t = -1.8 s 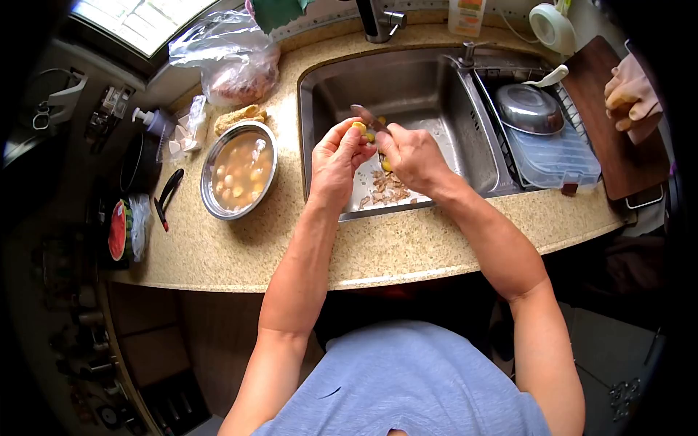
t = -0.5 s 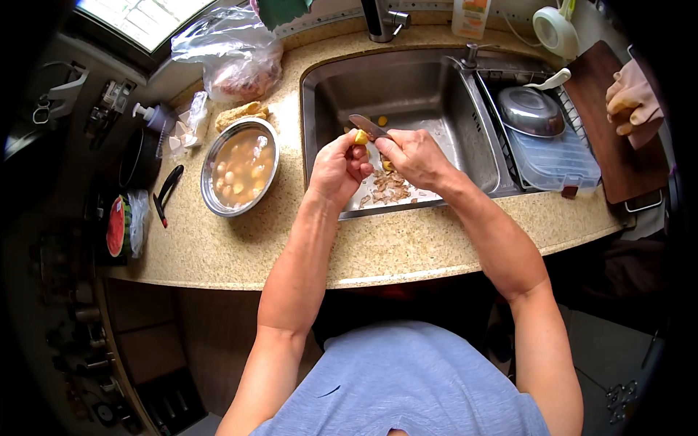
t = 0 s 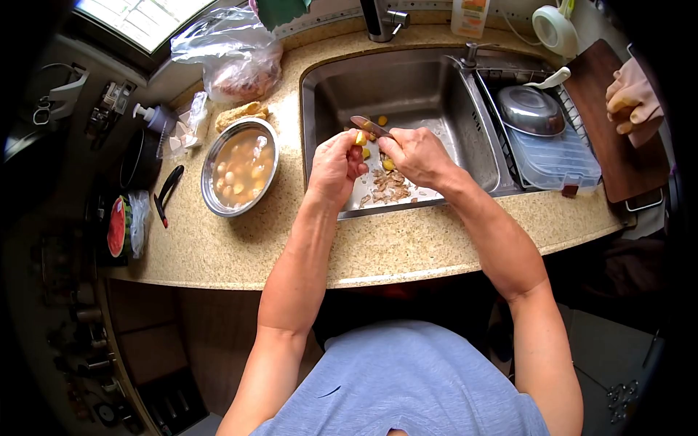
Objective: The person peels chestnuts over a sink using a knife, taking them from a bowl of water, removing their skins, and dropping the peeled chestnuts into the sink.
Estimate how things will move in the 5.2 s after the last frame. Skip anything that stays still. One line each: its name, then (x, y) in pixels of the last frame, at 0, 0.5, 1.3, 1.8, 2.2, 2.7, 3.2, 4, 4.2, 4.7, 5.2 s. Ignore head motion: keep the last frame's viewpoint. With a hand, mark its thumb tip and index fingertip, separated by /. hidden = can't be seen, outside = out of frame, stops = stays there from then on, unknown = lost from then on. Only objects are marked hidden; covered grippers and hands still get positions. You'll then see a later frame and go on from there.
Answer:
small kitchen knife: (375, 129) (380, 117) (379, 121) (376, 122) (374, 120) (378, 117) (376, 119) (372, 122) (383, 112) (385, 127) (384, 131)
yellow chestnut: (360, 138) (356, 129) (362, 128) (358, 127) (359, 127) (375, 133) (361, 126) (357, 127) (356, 130) hidden hidden
left hand: (353, 131)/(360, 141) (344, 127)/(357, 124) (354, 127)/(364, 118) (350, 129)/(359, 119) (349, 127)/(357, 118) (368, 135)/(370, 124) (353, 129)/(357, 112) (352, 126)/(356, 111) (350, 125)/(353, 116) (355, 134)/(349, 124) (245, 161)/(248, 155)
right hand: (380, 141)/(387, 151) (383, 130)/(391, 143) (381, 134)/(389, 145) (379, 138)/(386, 148) (379, 135)/(385, 146) (381, 131)/(384, 140) (383, 133)/(390, 144) (382, 135)/(391, 145) (392, 125)/(401, 135) (399, 140)/(403, 140) (397, 147)/(396, 146)

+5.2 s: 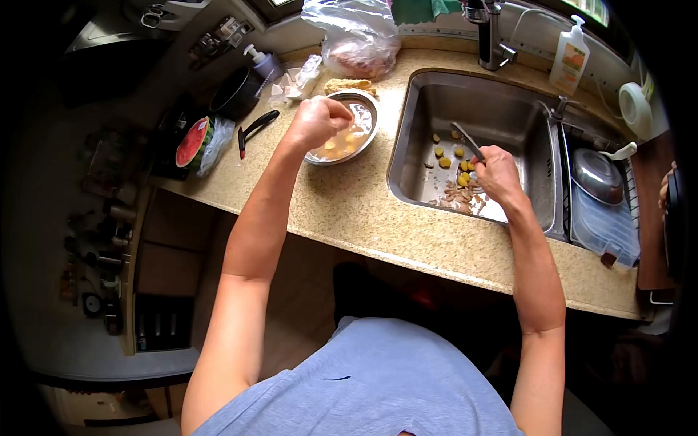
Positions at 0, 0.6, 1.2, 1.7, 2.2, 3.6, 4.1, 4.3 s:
small kitchen knife: (471, 144) (472, 139) (468, 125) (467, 125) (465, 127) (482, 124) (482, 120) (489, 121)
yellow chestnut: hidden hidden (441, 122) (460, 137) (457, 134) (466, 137) stops
left hand: (349, 122)/(352, 119) (351, 133)/(349, 123) (441, 122)/(444, 117) (455, 133)/(460, 129) (452, 132)/(456, 124) (463, 135)/(465, 126) (461, 137)/(463, 129) (465, 140)/(468, 131)
right hand: (478, 161)/(477, 161) (477, 155)/(483, 157) (479, 140)/(477, 146) (475, 139)/(476, 149) (474, 140)/(478, 150) (472, 140)/(476, 141) (476, 135)/(476, 138) (479, 137)/(479, 141)

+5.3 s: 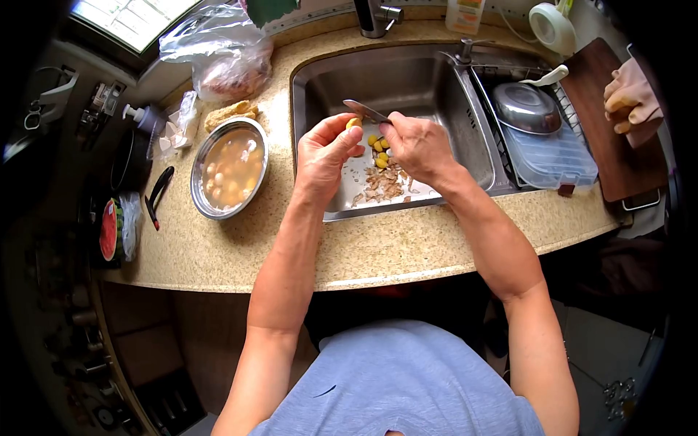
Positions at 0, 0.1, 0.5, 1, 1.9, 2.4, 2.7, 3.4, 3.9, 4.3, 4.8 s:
small kitchen knife: (371, 113) (361, 121) (367, 112) (361, 114) (386, 98) (376, 107) (382, 102) (400, 97) (365, 109) stops
yellow chestnut: (353, 125) (354, 127) (354, 127) (357, 125) (370, 135) (361, 128) (365, 131) (362, 127) (350, 120) (348, 121) (359, 124)
left hand: (355, 130)/(355, 117) (357, 129)/(356, 117) (361, 134)/(358, 120) (348, 126)/(355, 118) (365, 135)/(371, 127) (353, 126)/(359, 118) (359, 131)/(363, 122) (354, 125)/(359, 113) (339, 118)/(343, 109) (339, 121)/(346, 109) (357, 131)/(361, 116)
right hand: (383, 128)/(394, 134) (378, 134)/(388, 139) (383, 127)/(392, 136) (377, 130)/(387, 139) (379, 124)/(382, 130) (373, 130)/(376, 127) (373, 129)/(378, 132) (389, 113)/(395, 120) (376, 125)/(384, 127) (376, 129)/(384, 132) (380, 130)/(389, 135)

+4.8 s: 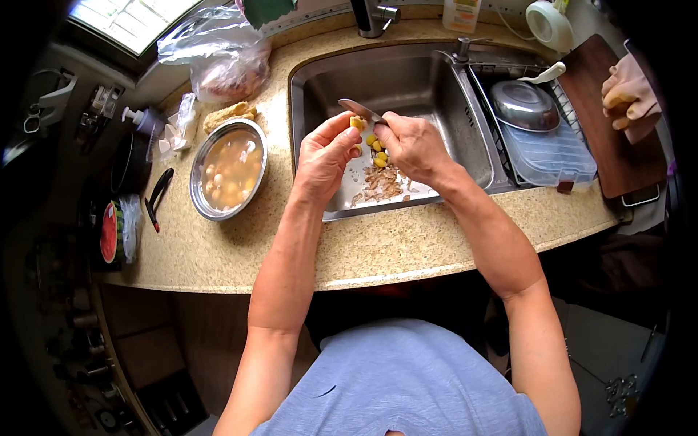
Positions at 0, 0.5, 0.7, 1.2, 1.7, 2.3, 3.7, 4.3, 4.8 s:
small kitchen knife: (364, 112) (368, 113) (366, 115) (388, 94) (378, 107) (374, 126) (362, 107) (354, 123) (368, 112)
yellow chestnut: (357, 123) (356, 126) (354, 126) (356, 128) (342, 131) hidden hidden (422, 115) (422, 115)
yellow chestnut: hidden hidden hidden hidden hidden hidden (324, 118) (343, 126) (345, 127)
left hand: (355, 131)/(358, 115) (352, 131)/(357, 115) (352, 131)/(358, 115) (347, 125)/(360, 114) (329, 122)/(337, 122) (227, 136)/(228, 130) (320, 121)/(322, 112) (342, 129)/(345, 119) (343, 128)/(348, 116)
right hand: (377, 129)/(387, 134) (380, 128)/(390, 136) (377, 131)/(385, 139) (383, 121)/(387, 120) (379, 129)/(386, 129) (387, 143)/(392, 144) (375, 127)/(376, 130) (368, 135)/(377, 145) (380, 126)/(391, 136)

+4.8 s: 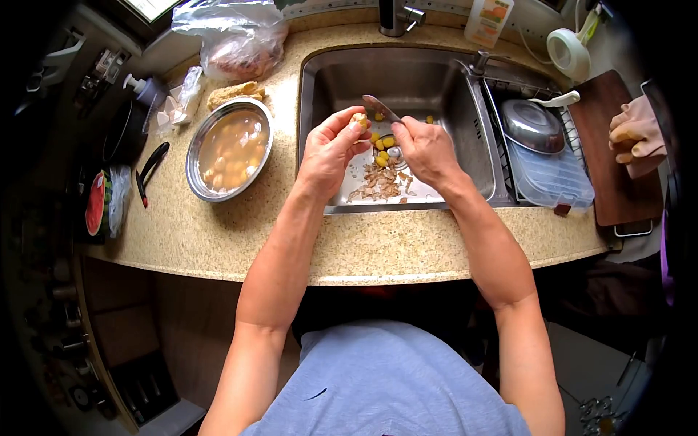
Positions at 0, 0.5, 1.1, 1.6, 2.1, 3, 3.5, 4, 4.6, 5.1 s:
small kitchen knife: (384, 110) (374, 120) (391, 105) (378, 104) (378, 112) (389, 105) (405, 97) (391, 105) (373, 113) (383, 113)
yellow chestnut: (359, 121) (364, 125) (377, 129) (361, 122) (361, 121) (375, 128) (359, 123) (380, 136) (362, 118) (365, 120)
left hand: (358, 122)/(363, 111) (364, 129)/(369, 118) (371, 131)/(375, 118) (351, 119)/(362, 110) (351, 120)/(360, 111) (369, 129)/(380, 115) (353, 120)/(365, 109) (389, 143)/(383, 121) (359, 121)/(361, 106) (361, 125)/(365, 109)
right hand: (395, 125)/(403, 137) (387, 132)/(396, 142) (386, 126)/(387, 131) (387, 127)/(389, 129) (386, 128)/(393, 138) (390, 122)/(390, 125) (402, 119)/(406, 120) (385, 128)/(391, 128) (390, 126)/(394, 131) (390, 127)/(395, 139)

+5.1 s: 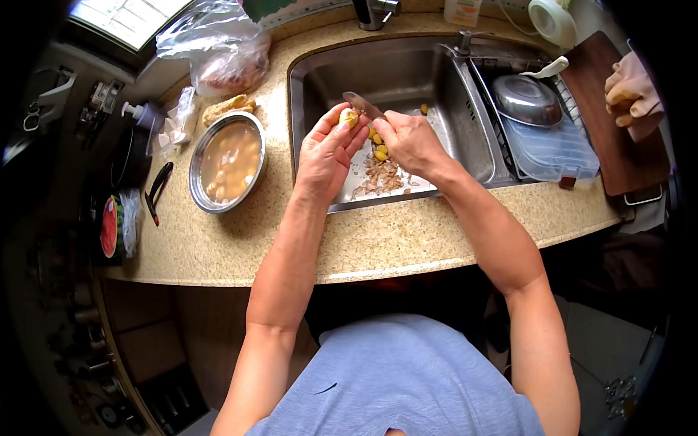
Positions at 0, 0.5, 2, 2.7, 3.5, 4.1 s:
small kitchen knife: (366, 107) (361, 108) (357, 106) (356, 111) (390, 84) (369, 103)
yellow chestnut: (349, 117) (342, 113) (344, 113) (343, 117) (366, 126) (364, 129)
left hand: (345, 122)/(348, 106) (338, 119)/(341, 103) (327, 113)/(345, 110) (325, 112)/(344, 107) (357, 125)/(363, 114) (370, 134)/(363, 113)
right hand: (375, 120)/(383, 131) (368, 127)/(378, 137) (370, 122)/(376, 131) (372, 123)/(381, 131) (384, 107)/(388, 112) (373, 124)/(378, 125)

